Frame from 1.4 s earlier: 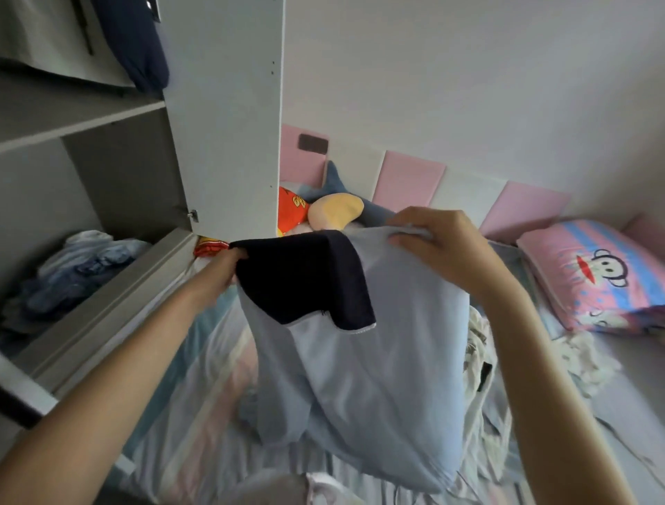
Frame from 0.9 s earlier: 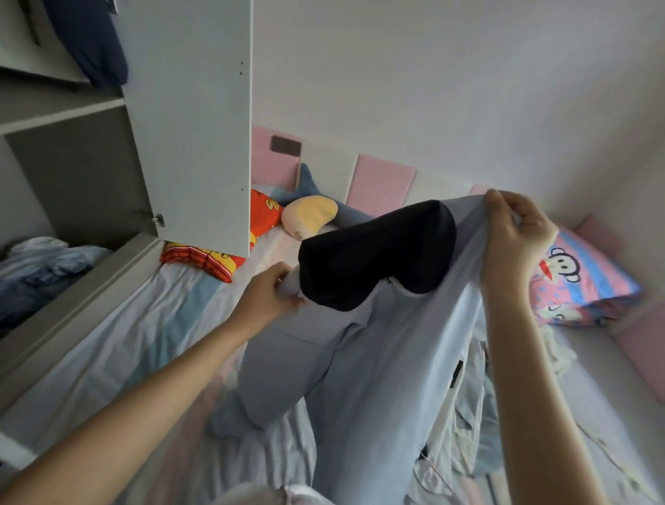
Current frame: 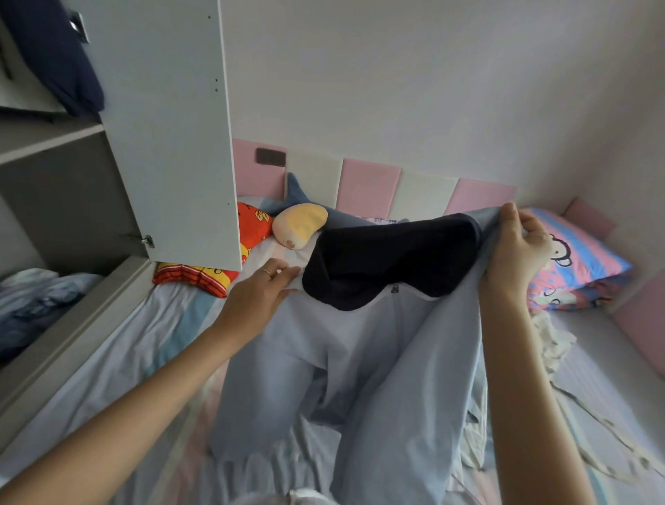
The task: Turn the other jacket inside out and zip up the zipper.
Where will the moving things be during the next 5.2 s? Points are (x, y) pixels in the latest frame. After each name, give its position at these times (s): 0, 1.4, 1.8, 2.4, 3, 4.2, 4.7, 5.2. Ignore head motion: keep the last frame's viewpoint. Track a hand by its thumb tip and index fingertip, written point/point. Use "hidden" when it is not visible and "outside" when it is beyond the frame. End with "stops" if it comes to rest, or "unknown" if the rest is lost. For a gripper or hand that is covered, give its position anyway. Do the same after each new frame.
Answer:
light blue jacket with navy collar: (374, 359) (310, 307) (296, 387) (296, 370) (296, 370) (290, 398) (289, 390) (280, 430)
left hand: (287, 293)/(293, 271) (188, 191)/(197, 182) (266, 261)/(256, 277) (260, 237)/(252, 217) (249, 503)/(270, 469) (186, 469)/(186, 462) (197, 469)/(193, 463) outside
right hand: (509, 204)/(500, 214) (423, 208)/(432, 227) (386, 364)/(381, 365) (357, 258)/(373, 234) outside/(359, 482) (351, 478)/(359, 474) (334, 485)/(339, 492) outside

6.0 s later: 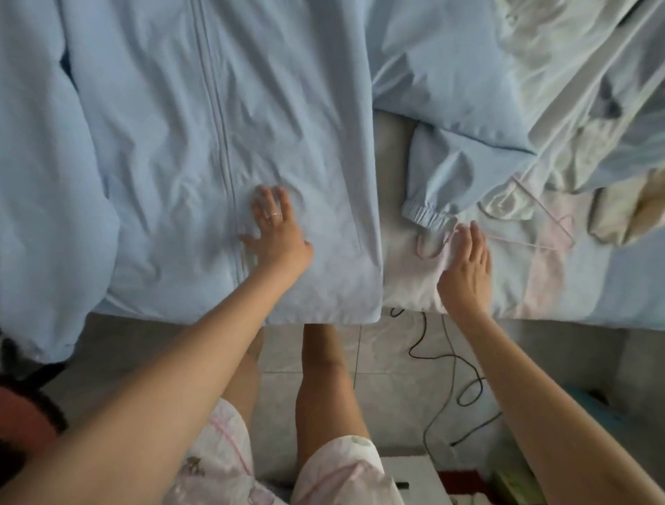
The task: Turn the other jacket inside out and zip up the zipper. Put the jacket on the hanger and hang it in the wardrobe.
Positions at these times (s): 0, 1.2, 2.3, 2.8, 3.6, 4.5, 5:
light blue jacket with navy collar: (223, 135) (223, 135) (224, 136) (152, 181) hidden hidden hidden
pink wire hanger: (509, 224) (373, 104) outside (342, 49) hidden hidden hidden
left hand: (297, 240)/(266, 189) (256, 188)/(265, 191) outside outside unknown
right hand: (453, 270)/(460, 230) (411, 58)/(394, 56) outside outside unknown

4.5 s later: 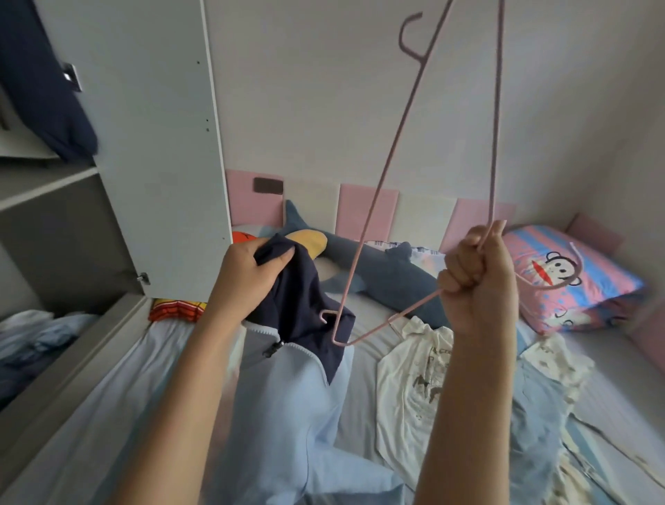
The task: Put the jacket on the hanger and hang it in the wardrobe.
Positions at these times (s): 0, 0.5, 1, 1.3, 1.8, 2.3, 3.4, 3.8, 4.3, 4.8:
light blue jacket with navy collar: (286, 411) (276, 416) (275, 435) (282, 454) (279, 459) (286, 481) (339, 503) outside (340, 500) (338, 482)
pink wire hanger: (436, 193) (403, 230) (323, 285) (306, 274) (321, 309) (315, 339) (346, 353) (350, 354) (365, 352) (363, 328)
left hand: (289, 245)/(289, 249) (270, 240)/(275, 247) (242, 242)/(232, 278) (252, 246)/(258, 263) (208, 238)/(215, 258) (207, 253)/(214, 270) (289, 318)/(297, 328) (291, 316)/(297, 314) (326, 347)/(331, 333) (286, 321)/(291, 310)
right hand: (495, 223)/(474, 246) (425, 249)/(415, 268) (365, 288)/(360, 316) (352, 283)/(341, 311) (374, 318)/(356, 334) (354, 353)/(348, 377) (329, 327)/(333, 356) (323, 341)/(334, 362) (340, 334)/(339, 352) (348, 325)/(359, 329)

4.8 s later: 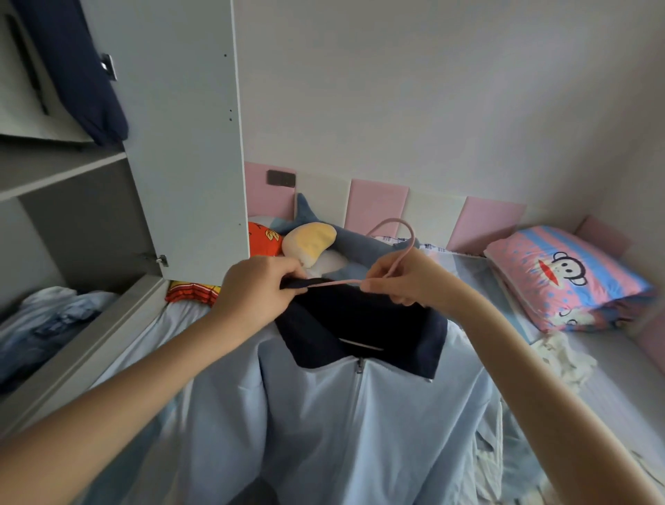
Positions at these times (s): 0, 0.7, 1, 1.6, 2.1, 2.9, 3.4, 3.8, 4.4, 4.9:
light blue jacket with navy collar: (348, 422) (320, 442) (343, 426) (349, 401) (351, 383) (377, 390) (399, 411) (379, 408) (372, 416) (378, 420)
pink wire hanger: (374, 292) (356, 309) (363, 291) (392, 263) (380, 277) (408, 261) (415, 281) (402, 275) (370, 282) (381, 283)
left hand: (306, 284)/(310, 275) (321, 270)/(331, 257) (338, 275)/(328, 279) (373, 312)/(351, 331) (361, 303)/(336, 319) (367, 302)/(381, 305) (366, 297)/(376, 277) (394, 276)/(361, 250) (456, 323)/(433, 335) (431, 325)/(410, 341)
right hand: (361, 289)/(371, 293) (324, 296)/(336, 296) (334, 268)/(344, 279) (388, 232)/(393, 242) (362, 235)/(382, 274) (420, 180)/(419, 219) (400, 198)/(430, 221) (387, 182)/(422, 210) (352, 208)/(369, 244) (374, 200)/(387, 229)

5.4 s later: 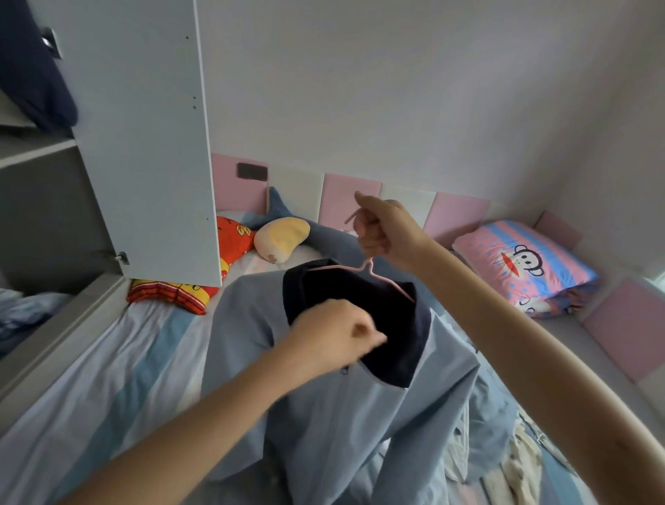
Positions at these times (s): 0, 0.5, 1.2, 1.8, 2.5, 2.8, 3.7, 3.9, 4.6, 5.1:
light blue jacket with navy collar: (343, 406) (350, 403) (332, 413) (317, 389) (219, 278) (194, 234) (117, 125) (45, 78) outside outside
pink wire hanger: (366, 276) (376, 276) (369, 274) (330, 247) (215, 118) (184, 101) outside outside outside outside
left hand: (385, 333)/(371, 338) (332, 251)/(335, 251) (315, 237)/(320, 236) (287, 230)/(291, 210) (221, 102)/(228, 117) (178, 78)/(181, 88) outside outside outside outside
right hand: (353, 195)/(364, 232) (363, 193)/(382, 232) (366, 186)/(385, 221) (327, 163)/(337, 199) (228, 76)/(222, 71) (219, 135)/(221, 121) outside outside outside outside

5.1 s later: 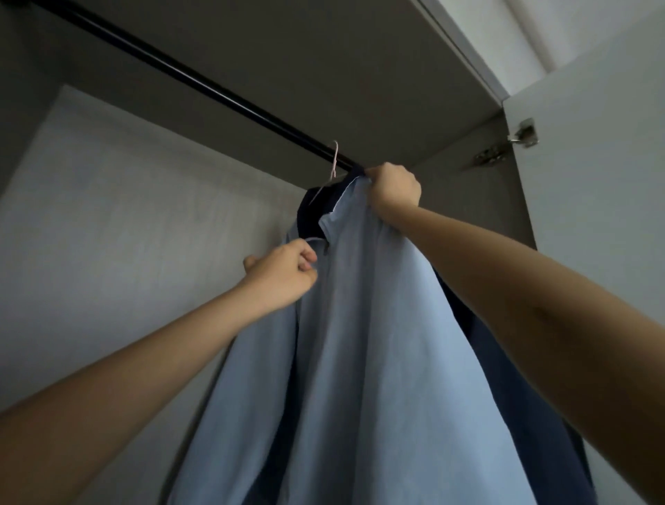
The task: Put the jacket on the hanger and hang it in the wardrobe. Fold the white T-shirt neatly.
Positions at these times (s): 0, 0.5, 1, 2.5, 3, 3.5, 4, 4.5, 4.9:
light blue jacket with navy collar: (353, 359) (386, 384) (397, 373) (397, 373) hidden hidden hidden hidden hidden
pink wire hanger: (332, 179) (380, 211) (379, 213) hidden hidden hidden hidden hidden hidden
left hand: (310, 264)/(316, 258) (341, 331)/(343, 320) outside unknown
right hand: (380, 181)/(369, 175) (435, 229)/(424, 206) outside unknown

